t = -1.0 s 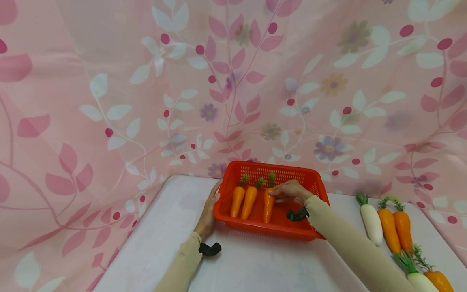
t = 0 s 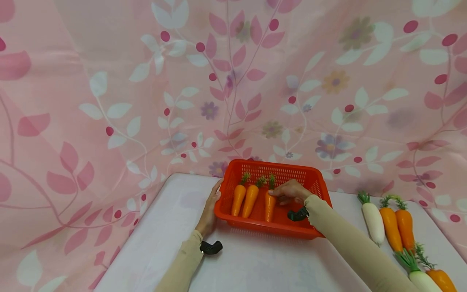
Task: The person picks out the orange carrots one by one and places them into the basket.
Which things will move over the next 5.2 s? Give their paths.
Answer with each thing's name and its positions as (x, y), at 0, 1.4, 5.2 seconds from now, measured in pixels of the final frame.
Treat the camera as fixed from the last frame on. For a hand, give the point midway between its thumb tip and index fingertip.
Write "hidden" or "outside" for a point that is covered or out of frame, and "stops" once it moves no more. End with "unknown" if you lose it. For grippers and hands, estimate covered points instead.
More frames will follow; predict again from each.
right hand: (269, 194) (272, 198) (389, 217)

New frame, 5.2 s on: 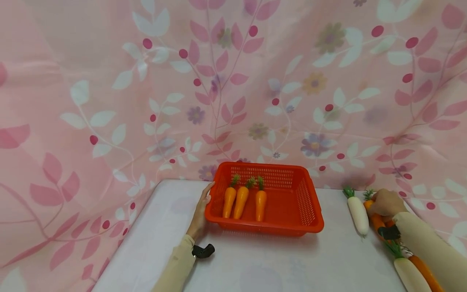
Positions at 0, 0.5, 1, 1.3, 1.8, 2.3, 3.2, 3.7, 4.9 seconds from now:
light orange toy carrot: (376, 219) (377, 219) (379, 209) (370, 205) (347, 199) (326, 196) (299, 197) (283, 199) (270, 202)
right hand: (372, 209) (375, 207) (380, 197) (371, 191) (343, 189) (324, 183) (299, 184) (282, 187) (270, 193)

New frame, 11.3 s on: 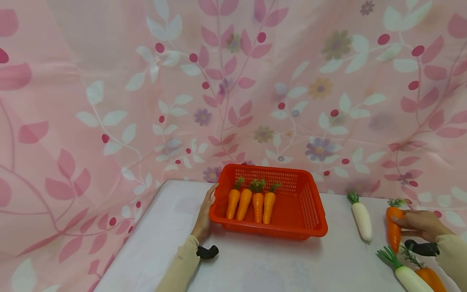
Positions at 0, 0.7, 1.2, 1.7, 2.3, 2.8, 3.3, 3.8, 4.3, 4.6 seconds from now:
deep orange toy carrot: (394, 227) (380, 219) (362, 214) (347, 210) (332, 206) (322, 202) (307, 201) (293, 202) (286, 205) (284, 206)
right hand: (395, 224) (386, 209) (360, 205) (342, 200) (328, 194) (319, 189) (307, 188) (296, 191) (284, 200) (282, 202)

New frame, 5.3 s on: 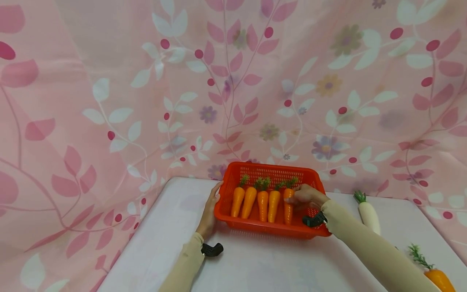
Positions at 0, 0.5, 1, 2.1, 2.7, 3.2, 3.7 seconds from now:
right hand: (286, 200) (286, 203) (287, 200) (285, 202) (290, 203) (300, 192) (335, 193)

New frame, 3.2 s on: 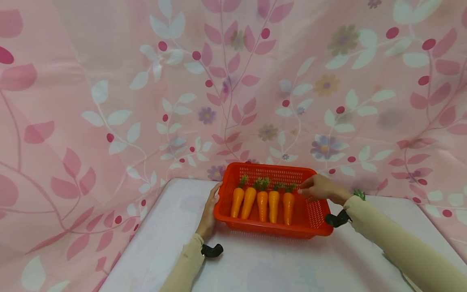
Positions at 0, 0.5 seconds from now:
right hand: (299, 192) (334, 192)

